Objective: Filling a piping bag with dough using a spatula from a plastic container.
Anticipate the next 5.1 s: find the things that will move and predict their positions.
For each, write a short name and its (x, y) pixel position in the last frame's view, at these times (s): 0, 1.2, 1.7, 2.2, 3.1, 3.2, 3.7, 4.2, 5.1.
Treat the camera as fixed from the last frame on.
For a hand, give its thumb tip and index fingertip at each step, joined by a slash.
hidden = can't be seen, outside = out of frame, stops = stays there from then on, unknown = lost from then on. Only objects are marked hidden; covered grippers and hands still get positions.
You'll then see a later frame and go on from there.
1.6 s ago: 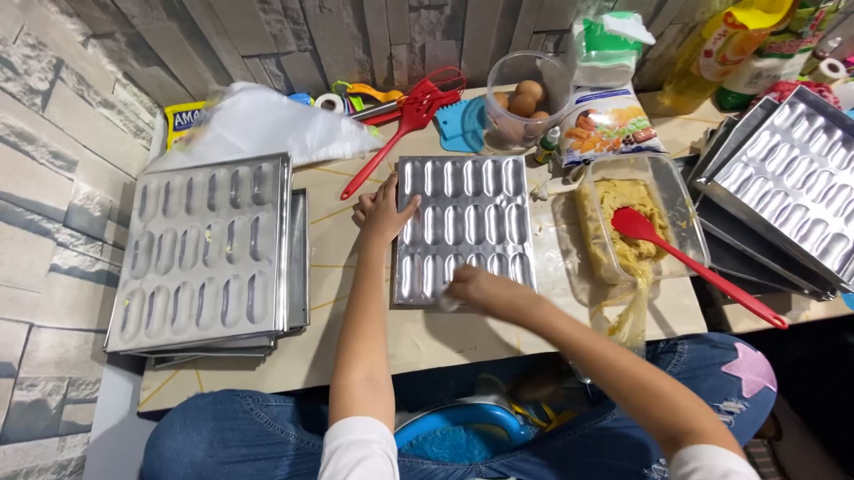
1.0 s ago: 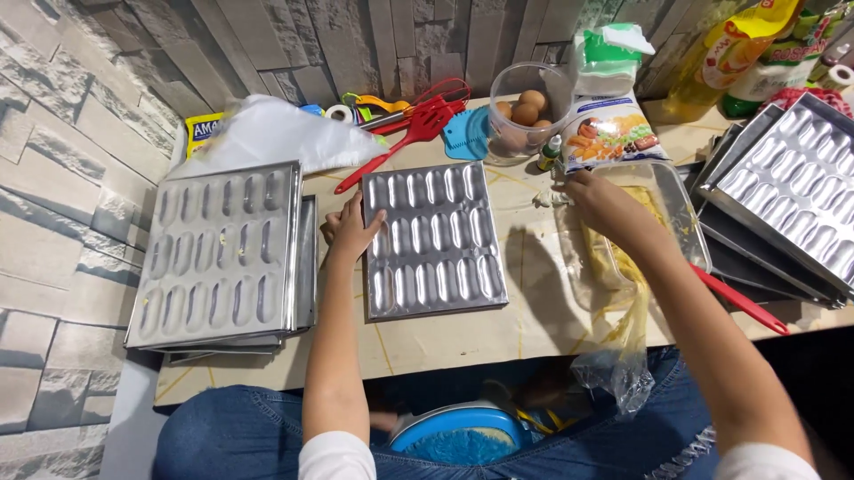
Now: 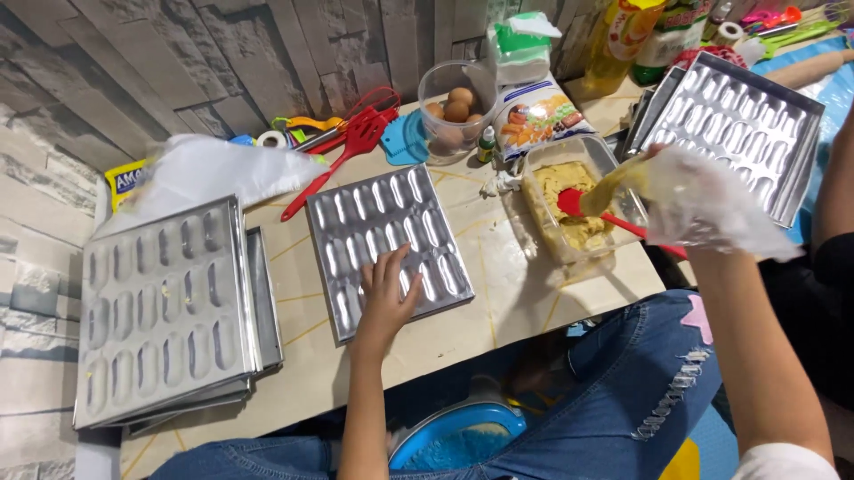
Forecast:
small metal mold tray: (387, 249) (391, 246) (391, 246) (361, 258) (336, 264) stops
dough-smeared clear piping bag: (681, 196) (552, 294) stops
plastic container of dough: (578, 203) (578, 203) (578, 203) (578, 203) (585, 200) (587, 197) (586, 194) (477, 258) (477, 265)
red silicone spatula: (627, 227) (627, 227) (627, 227) (627, 227) (627, 227) (627, 227) (627, 227) (627, 227) (505, 256)
left hand: (421, 278)/(411, 246) (504, 303)/(506, 279) (543, 282)/(542, 250) (439, 269)/(433, 249) (559, 240)/(548, 207) (552, 221)/(536, 197) (525, 236)/(532, 203) (427, 288)/(434, 264) (442, 208)/(446, 211)
right hand: (632, 188)/(621, 163) (597, 286)/(594, 294) (649, 276)/(648, 271) (638, 275)/(637, 263) (646, 200)/(620, 198) (637, 206)/(627, 192) (647, 216)/(630, 181) (527, 278)/(516, 241) (550, 267)/(516, 245)

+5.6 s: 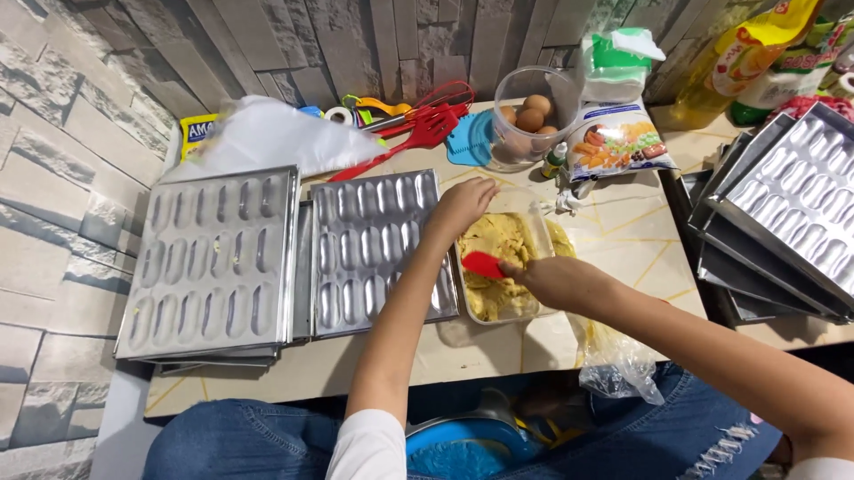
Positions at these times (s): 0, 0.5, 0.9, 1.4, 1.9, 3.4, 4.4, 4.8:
plastic container of dough: (506, 260) (506, 257) (505, 260) (507, 259) (504, 255) (506, 266) (525, 257) (512, 256)
red silicone spatula: (500, 268) (602, 243) (575, 237) (581, 211) (585, 282) (542, 248) (653, 288) (583, 271)
left hand: (492, 191)/(494, 195) (493, 191)/(486, 199) (493, 191)/(484, 200) (492, 191)/(484, 200) (492, 187)/(482, 197) (492, 193)/(483, 203) (512, 189)/(501, 199) (510, 187)/(499, 196)
right hand: (540, 285)/(510, 269) (565, 257)/(555, 256) (535, 247)/(521, 244) (550, 214)/(529, 211) (552, 284)/(534, 274) (507, 251)/(489, 246) (607, 293)/(582, 286) (553, 272)/(526, 267)

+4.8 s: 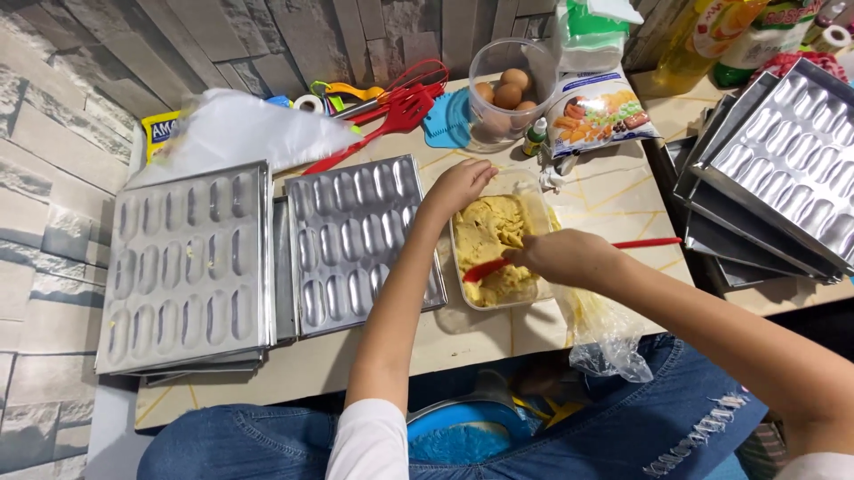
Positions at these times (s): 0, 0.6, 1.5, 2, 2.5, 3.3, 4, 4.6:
red silicone spatula: (574, 253) (603, 218) (631, 257) (542, 265) (559, 224) (649, 208) (598, 273) (584, 298)
right hand: (543, 257)/(515, 254) (560, 223)/(543, 219) (558, 276)/(563, 276) (512, 275)/(512, 282) (524, 228)/(525, 237) (582, 236)/(575, 231) (589, 278)/(574, 284) (576, 297)/(552, 272)

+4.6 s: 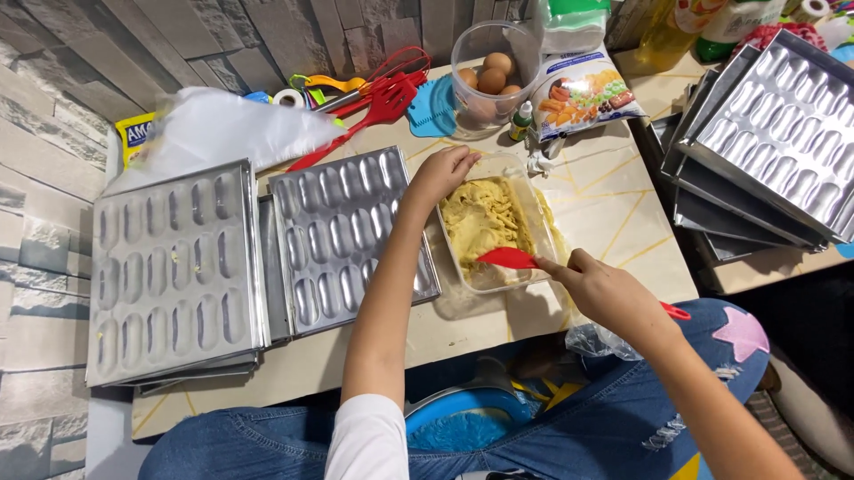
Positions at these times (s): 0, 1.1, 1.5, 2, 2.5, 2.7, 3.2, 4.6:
plastic container of dough: (495, 225) (490, 226) (489, 223) (485, 224) (481, 229) (483, 225) (490, 227) (480, 236)
red silicone spatula: (576, 281) (551, 222) (538, 220) (551, 167) (488, 179) (481, 253) (586, 232) (482, 307)
right hand: (569, 281)/(543, 257) (534, 225)/(509, 220) (566, 229)/(560, 221) (562, 133)/(561, 175) (481, 146)/(494, 179) (465, 250)/(481, 280) (625, 198)/(599, 240) (443, 307)/(466, 327)

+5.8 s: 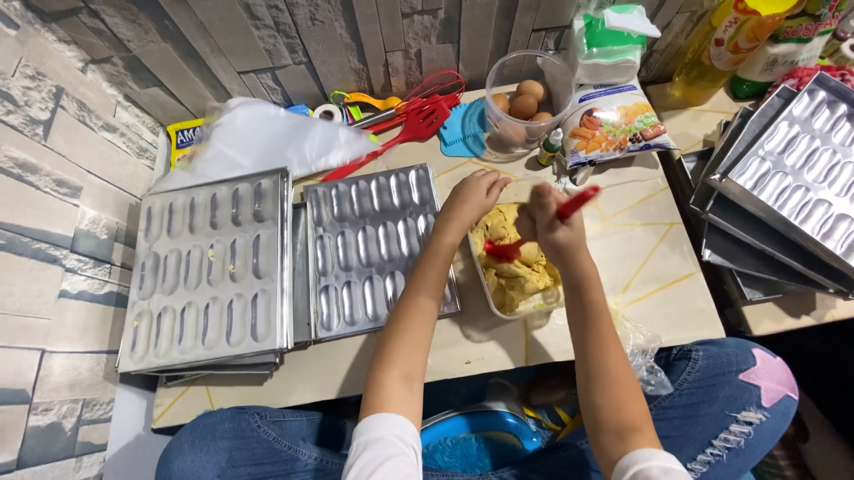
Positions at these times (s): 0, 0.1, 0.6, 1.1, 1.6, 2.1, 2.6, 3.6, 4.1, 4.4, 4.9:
red silicone spatula: (539, 227) (551, 241) (546, 221) (558, 197) (581, 285) (625, 239) (610, 239) (628, 224) (625, 235) (616, 242) (542, 258)
right hand: (551, 184)/(544, 227) (565, 200)/(555, 242) (558, 177)/(551, 221) (564, 158)/(555, 197) (590, 245)/(581, 290) (654, 195)/(634, 232) (652, 194)/(630, 228) (650, 179)/(638, 217) (667, 195)/(647, 227) (646, 203)/(623, 236) (525, 234)/(521, 256)

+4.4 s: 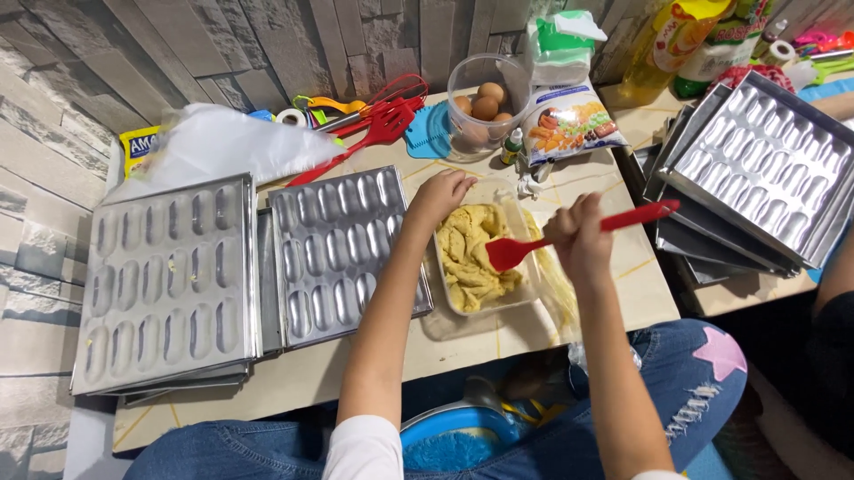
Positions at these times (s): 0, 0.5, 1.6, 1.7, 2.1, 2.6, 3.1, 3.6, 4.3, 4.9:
red silicone spatula: (579, 232) (510, 251) (608, 258) (610, 269) (611, 279) (587, 281) (571, 277) (534, 219) (559, 233) (561, 222)
right hand: (604, 193)/(586, 226) (492, 228)/(490, 250) (637, 227)/(615, 255) (641, 240)/(619, 267) (657, 288)/(668, 290) (629, 299)/(578, 263) (605, 308)/(565, 263) (566, 229)/(521, 215) (591, 235)/(522, 218) (573, 245)/(553, 235)

